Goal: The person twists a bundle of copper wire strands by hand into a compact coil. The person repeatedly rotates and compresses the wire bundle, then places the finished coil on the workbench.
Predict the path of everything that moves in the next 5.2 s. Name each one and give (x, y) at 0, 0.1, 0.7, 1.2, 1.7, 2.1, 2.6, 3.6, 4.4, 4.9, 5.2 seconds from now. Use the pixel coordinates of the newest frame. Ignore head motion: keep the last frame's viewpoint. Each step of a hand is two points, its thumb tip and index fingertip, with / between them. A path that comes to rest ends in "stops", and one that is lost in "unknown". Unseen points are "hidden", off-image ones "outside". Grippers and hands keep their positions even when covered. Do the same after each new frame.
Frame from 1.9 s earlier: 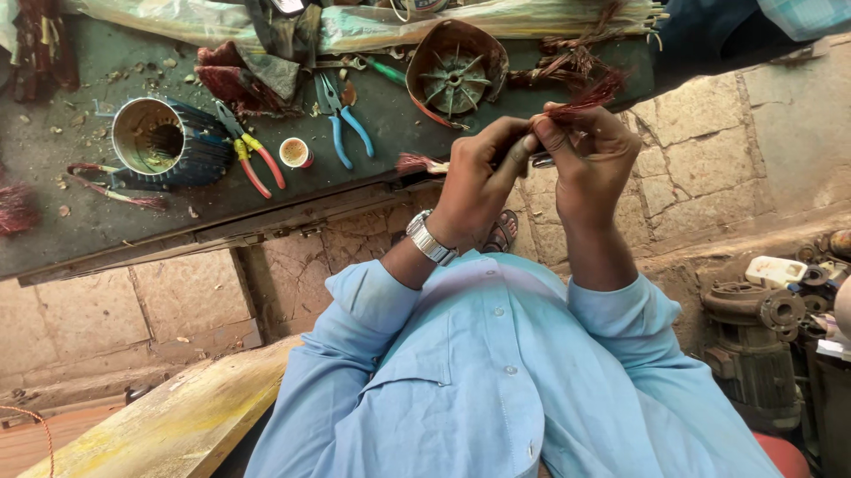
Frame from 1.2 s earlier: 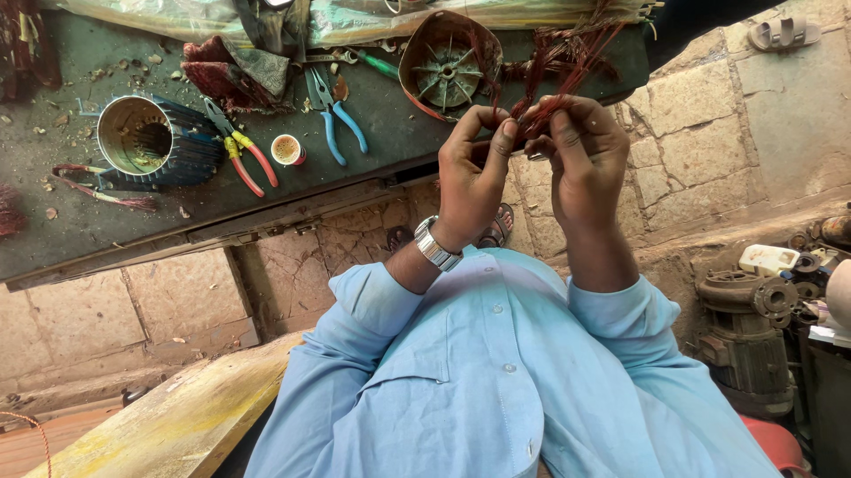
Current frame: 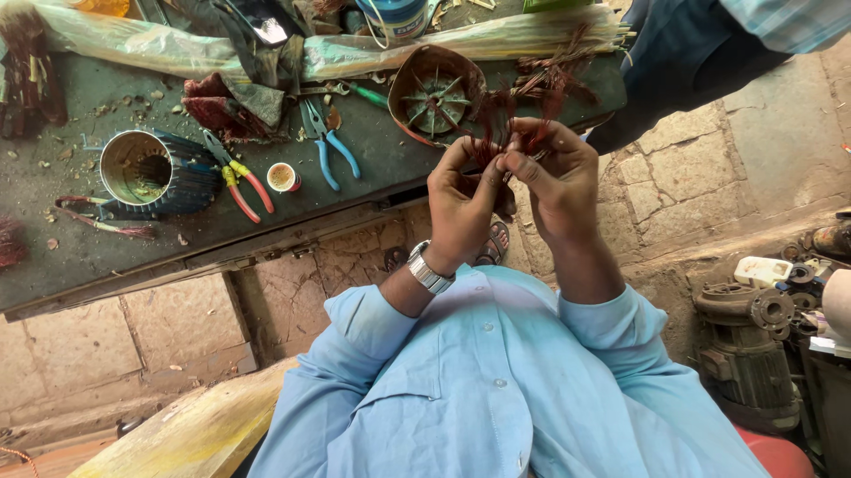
reddish copper wire bundle: (497, 150) (499, 154) (499, 168) (499, 166) (487, 163) (479, 169) (479, 173) (483, 162) (481, 170) (490, 177) (491, 180)
left hand: (505, 155)/(501, 151) (509, 160)/(502, 158) (485, 149)/(490, 148) (484, 161)/(486, 157) (476, 150)/(481, 144) (470, 154)/(467, 145) (474, 166)/(477, 164) (479, 167)/(481, 158) (477, 163)/(479, 153) (493, 167)/(491, 162) (482, 168)/(488, 166)
right hand: (514, 158)/(520, 131) (513, 156)/(515, 140) (520, 144)/(517, 139) (509, 150)/(510, 149) (504, 146)/(498, 142) (489, 162)/(493, 148) (494, 163)/(497, 155) (494, 159)/(490, 155) (480, 167)/(473, 158) (499, 164)/(501, 151) (507, 159)/(502, 154)

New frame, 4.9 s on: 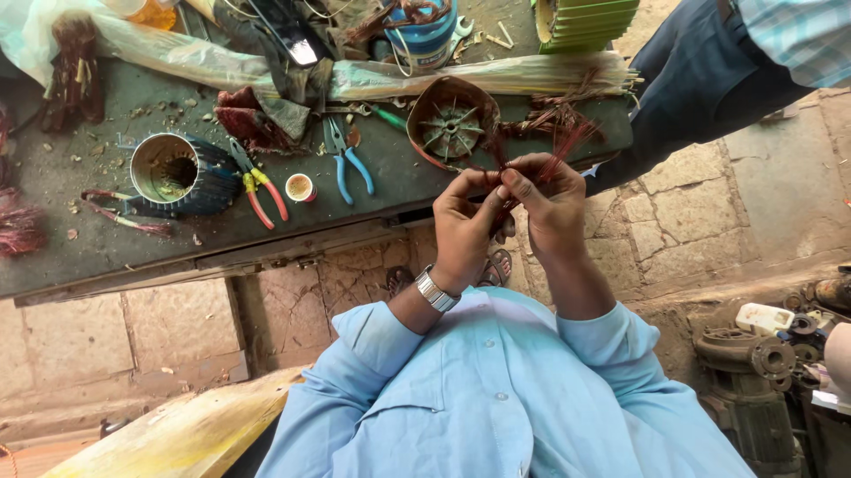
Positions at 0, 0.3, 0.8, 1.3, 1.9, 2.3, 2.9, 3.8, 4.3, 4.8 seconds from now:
reddish copper wire bundle: (503, 190) (503, 193) (503, 194) (508, 192) (549, 187) (581, 183) (573, 172) (468, 188) (457, 187) (455, 186)
left hand: (506, 181)/(505, 176) (496, 180)/(502, 179) (485, 180)/(489, 180) (495, 178)/(496, 173) (531, 169)/(544, 171) (567, 161)/(568, 160) (548, 161)/(550, 157) (454, 188)/(459, 181) (470, 193)/(473, 172) (474, 190)/(468, 179)
right hand: (512, 178)/(514, 167) (519, 175)/(515, 169) (516, 173)/(516, 168) (506, 171)/(507, 167) (547, 163)/(546, 155) (578, 158)/(578, 147) (582, 149)/(576, 144) (466, 184)/(458, 180) (468, 179)/(454, 146) (486, 184)/(482, 172)

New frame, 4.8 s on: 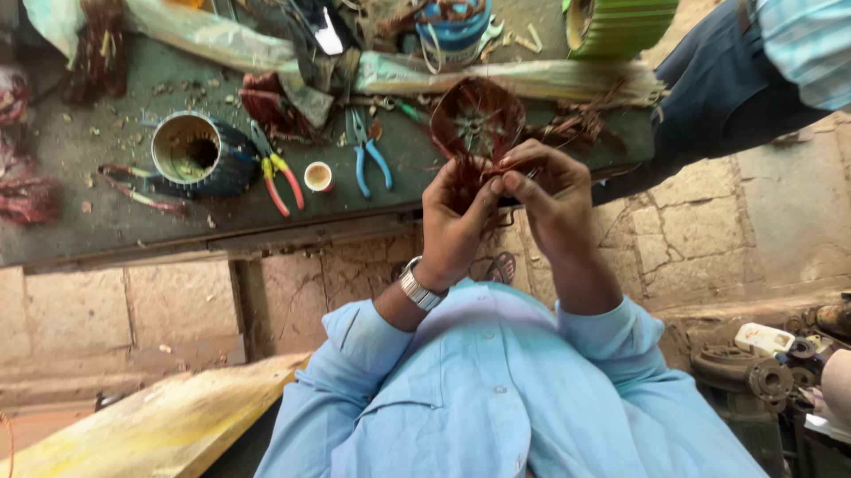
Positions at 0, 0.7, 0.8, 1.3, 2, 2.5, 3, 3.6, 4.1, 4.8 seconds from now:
reddish copper wire bundle: (479, 177) (460, 170) (460, 171) (463, 176) (465, 177) (466, 178) (472, 176) (464, 167) (461, 170) (470, 178)
left hand: (497, 183)/(492, 171) (481, 173)/(478, 162) (481, 172)/(476, 162) (485, 176)/(479, 164) (492, 175)/(484, 159) (490, 179)/(484, 166) (490, 182)/(489, 167) (474, 172)/(470, 161) (478, 176)/(471, 164) (493, 183)/(481, 168)
right hand: (512, 177)/(509, 165) (512, 168)/(513, 164) (514, 171)/(518, 161) (514, 164)/(510, 156) (510, 162)/(506, 150) (520, 163)/(522, 169) (510, 165)/(505, 158) (525, 165)/(519, 164) (507, 175)/(513, 168) (513, 163)/(508, 155)

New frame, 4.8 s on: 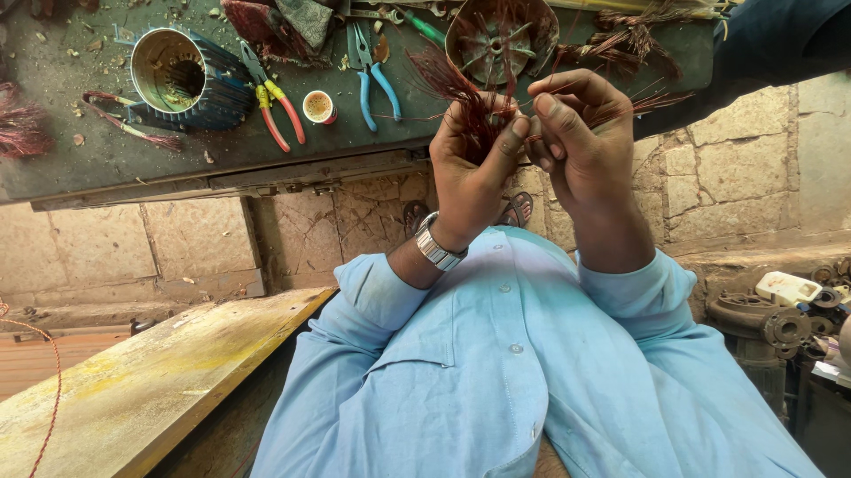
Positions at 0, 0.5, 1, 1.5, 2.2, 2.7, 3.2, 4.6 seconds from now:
reddish copper wire bundle: (492, 119) (486, 115) (485, 111) (485, 114) (493, 116) (466, 111) (452, 110) (486, 120)
left hand: (519, 126)/(506, 107) (502, 119)/(498, 104) (509, 118)/(504, 106) (506, 119)/(504, 106) (506, 120)/(506, 108) (465, 98)/(471, 97) (466, 100)/(469, 96) (502, 120)/(502, 105)
right hand: (545, 101)/(539, 91) (556, 104)/(560, 117) (533, 102)/(529, 87) (541, 95)/(542, 91) (530, 104)/(526, 105) (527, 110)/(522, 113) (543, 135)/(552, 138) (543, 104)/(543, 95)

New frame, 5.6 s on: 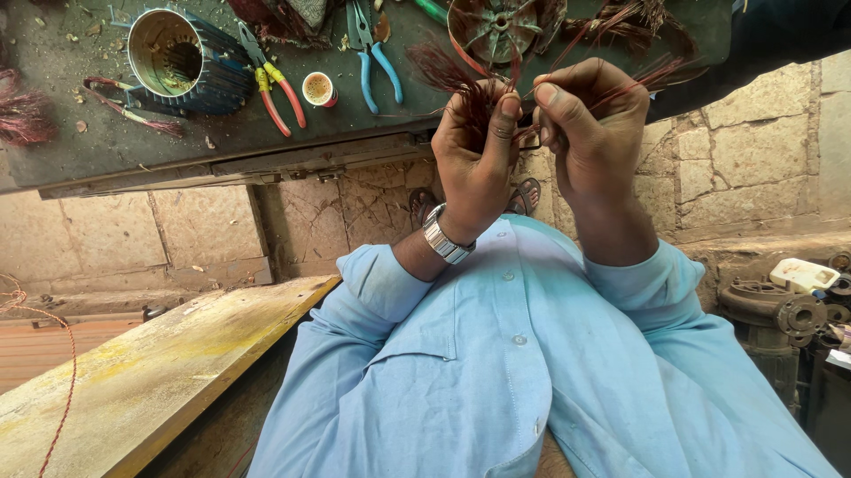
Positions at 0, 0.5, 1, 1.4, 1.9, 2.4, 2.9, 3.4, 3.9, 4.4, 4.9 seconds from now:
reddish copper wire bundle: (495, 106) (500, 108) (500, 109) (502, 115) (507, 115) (508, 115) (508, 117) (503, 117) (499, 119) (504, 117) (506, 118)
left hand: (512, 106)/(507, 94) (519, 111)/(517, 100) (517, 111)/(518, 103) (510, 107)/(509, 101) (510, 109)/(508, 98) (513, 108)/(512, 103) (512, 110)/(509, 100) (518, 115)/(514, 99) (516, 113)/(513, 100) (523, 114)/(520, 100) (520, 111)/(520, 106)
right hand: (547, 91)/(549, 87) (546, 93)/(548, 76) (552, 87)/(553, 85) (555, 101)/(557, 95) (558, 94)/(567, 78) (555, 90)/(552, 75) (567, 91)/(564, 94) (537, 95)/(538, 86) (550, 97)/(554, 96) (545, 91)/(544, 78) (559, 89)/(566, 90)

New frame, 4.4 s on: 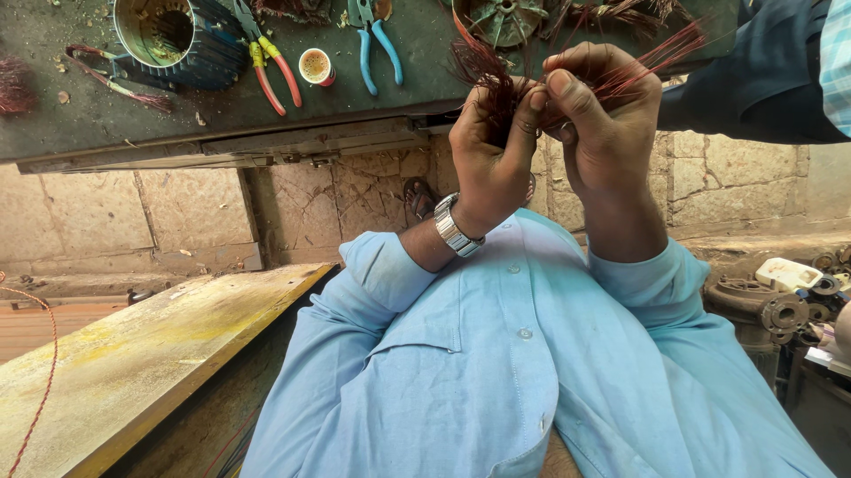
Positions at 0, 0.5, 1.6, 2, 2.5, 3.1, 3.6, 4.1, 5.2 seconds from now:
left hand: (536, 101)/(533, 86) (533, 97)/(533, 93) (538, 105)/(539, 98) (538, 105)/(537, 93) (524, 100)/(529, 90) (500, 85)/(508, 70) (506, 89)/(515, 77) (528, 95)/(529, 84) (532, 97)/(532, 83)
right hand: (560, 77)/(559, 64) (577, 75)/(582, 76) (573, 68)/(577, 75) (575, 65)/(566, 63) (563, 85)/(573, 78) (536, 85)/(538, 87) (555, 81)/(550, 80) (552, 95)/(558, 96) (563, 76)/(563, 74)

